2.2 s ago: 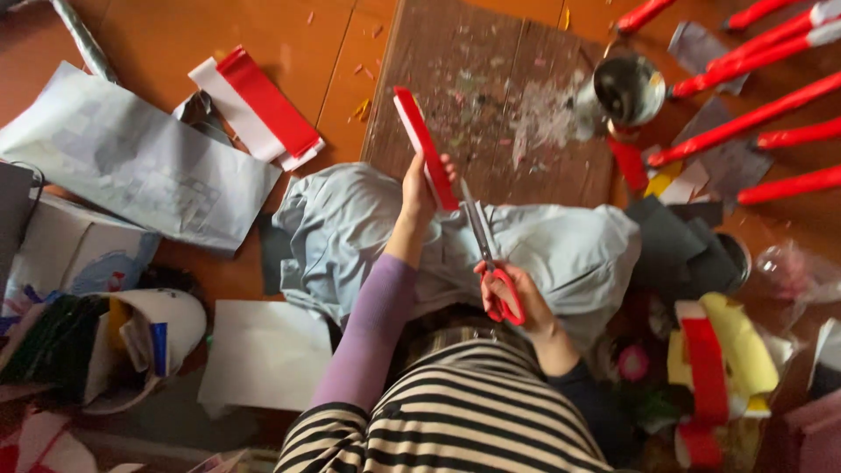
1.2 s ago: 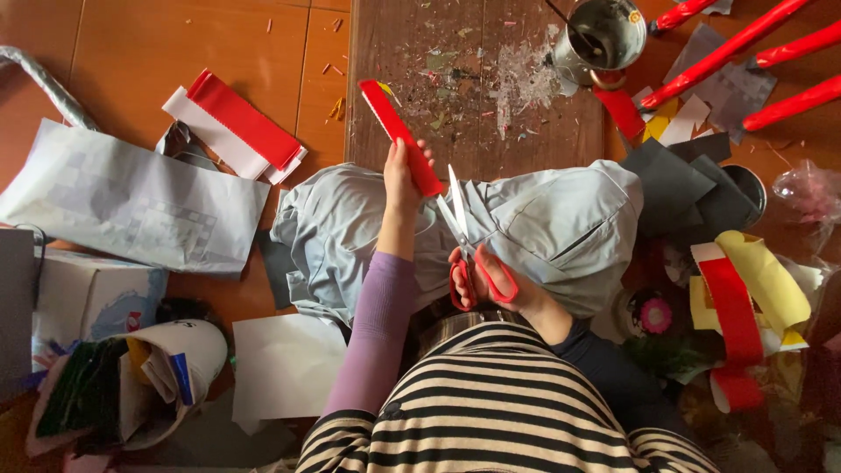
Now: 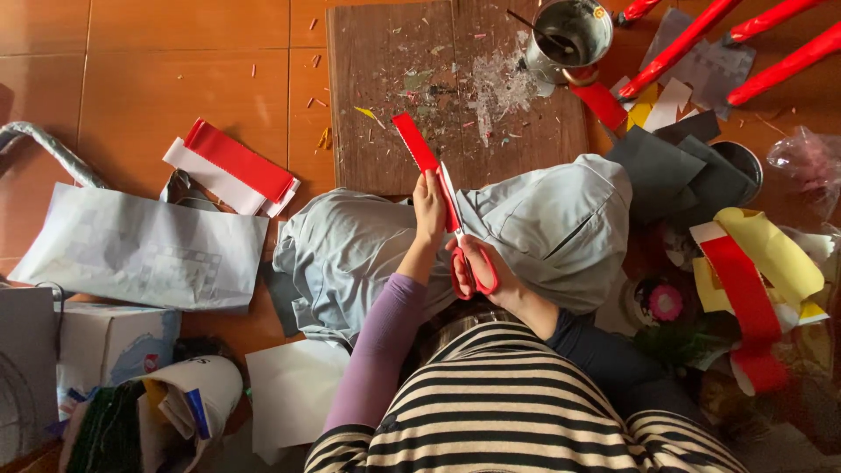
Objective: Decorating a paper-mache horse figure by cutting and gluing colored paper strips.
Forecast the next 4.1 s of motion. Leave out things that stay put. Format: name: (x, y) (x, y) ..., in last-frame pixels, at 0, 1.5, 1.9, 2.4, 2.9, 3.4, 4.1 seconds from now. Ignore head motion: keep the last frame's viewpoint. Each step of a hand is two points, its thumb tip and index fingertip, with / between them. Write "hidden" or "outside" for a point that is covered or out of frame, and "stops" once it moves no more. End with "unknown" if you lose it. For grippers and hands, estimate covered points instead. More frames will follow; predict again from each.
red-handled scissors: (460, 236) (473, 236) (481, 225) (494, 232) (521, 173) (504, 214) (469, 245)
narrow red paper strip with white backing: (427, 164) (451, 211) (465, 230) (466, 233) (478, 217) (411, 155) (417, 181)
left hand: (429, 170)/(445, 175) (447, 176)/(453, 170) (463, 186)/(465, 192) (463, 187)/(464, 191) (481, 206)/(493, 199) (413, 162)/(426, 151) (399, 163)/(406, 154)
right hand: (467, 237)/(449, 251) (472, 236)/(459, 244) (480, 229)/(467, 245) (487, 224)/(479, 229) (499, 171)/(512, 149) (491, 203)/(490, 212) (458, 258)/(469, 258)

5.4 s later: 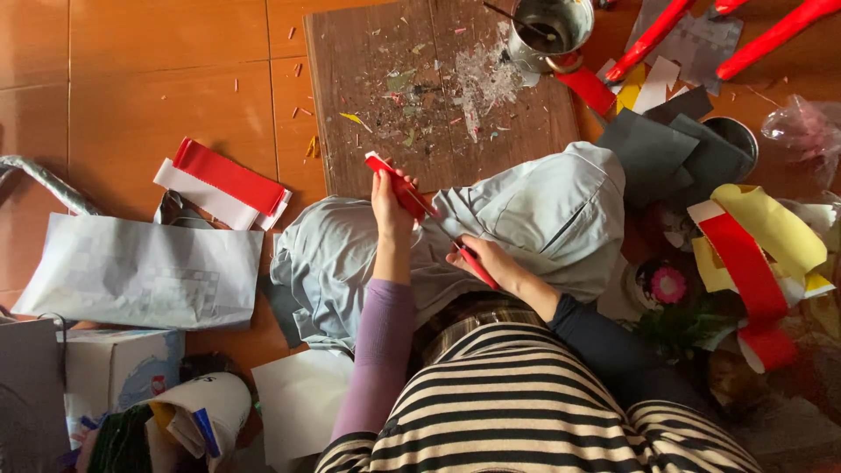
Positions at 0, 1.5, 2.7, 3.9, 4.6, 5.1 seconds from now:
red-handled scissors: (457, 244) (454, 242) (460, 224) (452, 243) stops
narrow red paper strip with white backing: (398, 187) (409, 183) (436, 174) (395, 174) (396, 185) (391, 170)
left hand: (383, 168)/(389, 159) (390, 170)/(401, 169) (441, 181)/(444, 184) (389, 171)/(401, 168) (375, 169)/(389, 167) (384, 170)/(399, 170)
right hand: (456, 252)/(456, 254) (443, 253)/(451, 250) (450, 233)/(452, 231) (442, 259)/(448, 248) (445, 264)/(455, 257) (445, 263)/(455, 258)

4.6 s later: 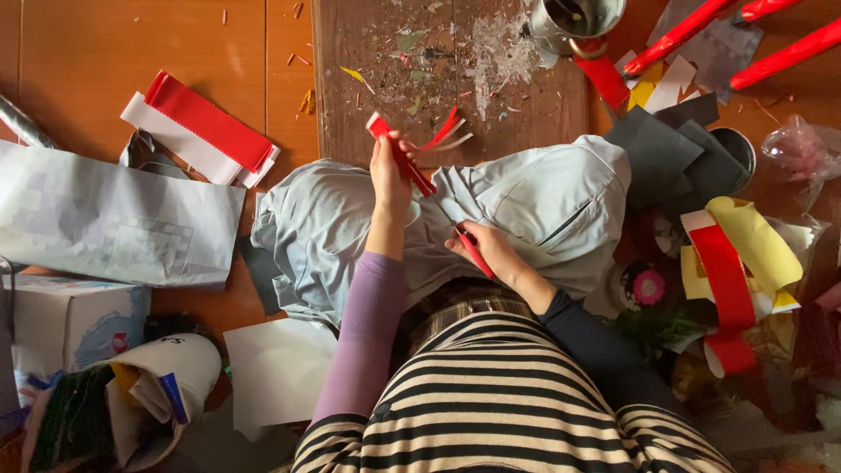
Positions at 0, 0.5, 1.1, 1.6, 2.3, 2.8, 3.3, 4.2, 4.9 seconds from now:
red-handled scissors: (459, 233) (457, 226) (455, 228) (455, 227) (457, 218) (449, 219) (540, 108) (547, 127) (547, 127)
narrow red paper strip with white backing: (403, 155) (401, 139) (415, 159) (420, 165) (445, 173) (438, 174) (409, 186) (420, 186) (210, 241)
left hand: (383, 136)/(398, 135) (393, 138)/(410, 139) (395, 140)/(411, 140) (403, 144)/(418, 143) (429, 155)/(431, 158) (411, 155)/(416, 155) (378, 166)/(387, 160) (425, 205)/(428, 193) (211, 254)/(217, 253)
right hand: (448, 245)/(459, 239) (449, 244)/(459, 240) (448, 239)/(457, 235) (448, 237)/(457, 234) (453, 230)/(460, 222) (454, 227)/(463, 217) (555, 117)/(560, 111) (487, 165)/(484, 158) (473, 185)/(470, 180)

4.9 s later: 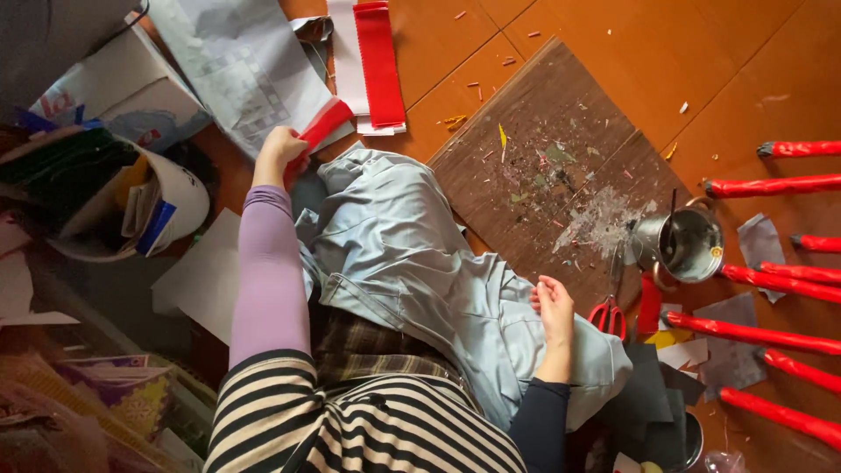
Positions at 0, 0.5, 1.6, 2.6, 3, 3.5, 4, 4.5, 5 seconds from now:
narrow red paper strip with white backing: (313, 135) (319, 162) (319, 162) (319, 162) (319, 162) (319, 162) (319, 162) hidden hidden
dark gray paper sheets: (650, 407) (650, 407) (650, 407) (650, 407) (688, 410) (758, 468) (646, 370) (673, 384) outside
left hand: (306, 146)/(308, 149) (375, 203)/(370, 188) (460, 224)/(461, 214) (454, 227)/(455, 217) (456, 226)/(457, 215) (457, 227)/(458, 216) (452, 230)/(454, 219) (456, 222)/(456, 208) (477, 205)/(471, 195)
right hand: (541, 281)/(540, 275) (528, 273)/(528, 267) outside (642, 417)/(645, 416) (665, 436)/(679, 447) (745, 472)/outside (654, 384)/(657, 394) (657, 391)/(691, 407) outside

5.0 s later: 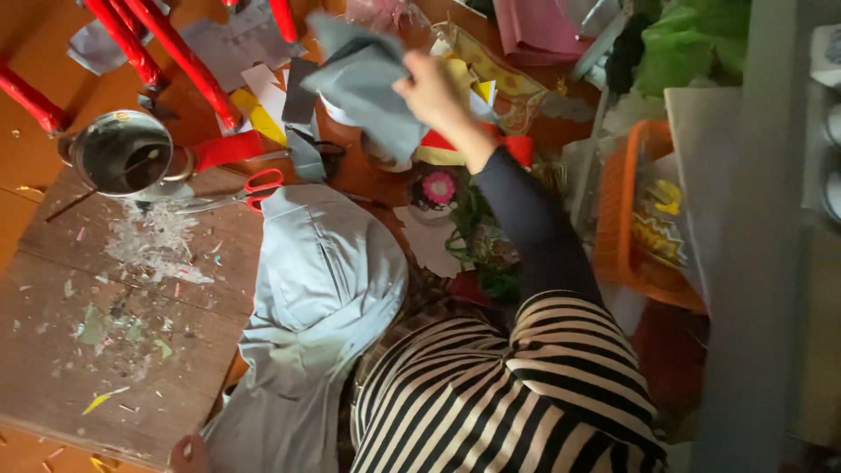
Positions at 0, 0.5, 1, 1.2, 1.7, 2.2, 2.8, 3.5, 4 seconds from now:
dark gray paper sheets: (364, 85) (673, 66) (691, 78) (685, 74) (617, 96) stops
bunch of pale yellow sheets and curled red paper: (467, 112) (467, 112) (467, 112) (467, 112) (467, 112) (467, 112) (452, 73) (442, 91) (444, 97)
left hand: (196, 417)/(190, 422) (200, 411)/(188, 413) (189, 400)/(182, 400) (189, 398)/(182, 399) (195, 409)/(189, 410) stops
right hand: (396, 82)/(412, 74) (747, 51)/(735, 46) (730, 50)/(729, 50) (725, 25)/(730, 27) (540, 24)/(543, 22) (413, 154)/(390, 107) (461, 88)/(453, 71) (439, 127)/(434, 99) (429, 149)/(436, 102)

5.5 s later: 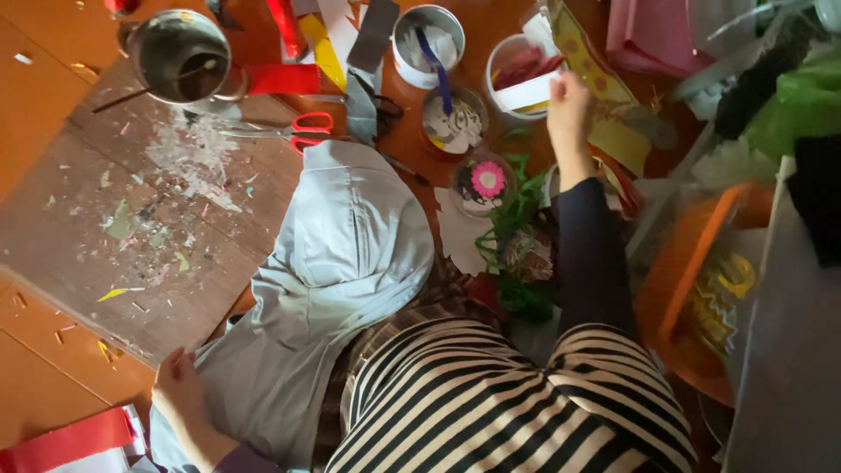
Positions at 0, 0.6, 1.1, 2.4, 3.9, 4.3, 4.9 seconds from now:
beige paper strip: (528, 92) (285, 318) (318, 268) (545, 207) stops
bright yellow paper strip with white edge: hidden (545, 98) (545, 98) (543, 87) (298, 329) (268, 309) (268, 303)
left hand: (186, 353)/(183, 347) (307, 315)/(280, 289) (339, 295)/(352, 300) (278, 315)/(282, 305) (282, 289)/(280, 270) (273, 288)/(261, 279) (269, 296)/(260, 286)
right hand: (553, 79)/(554, 79) (347, 286)/(320, 293) (339, 269)/(328, 260) (548, 109)/(559, 97) (329, 375)/(307, 377) (304, 308)/(300, 297) (308, 278)/(308, 277)

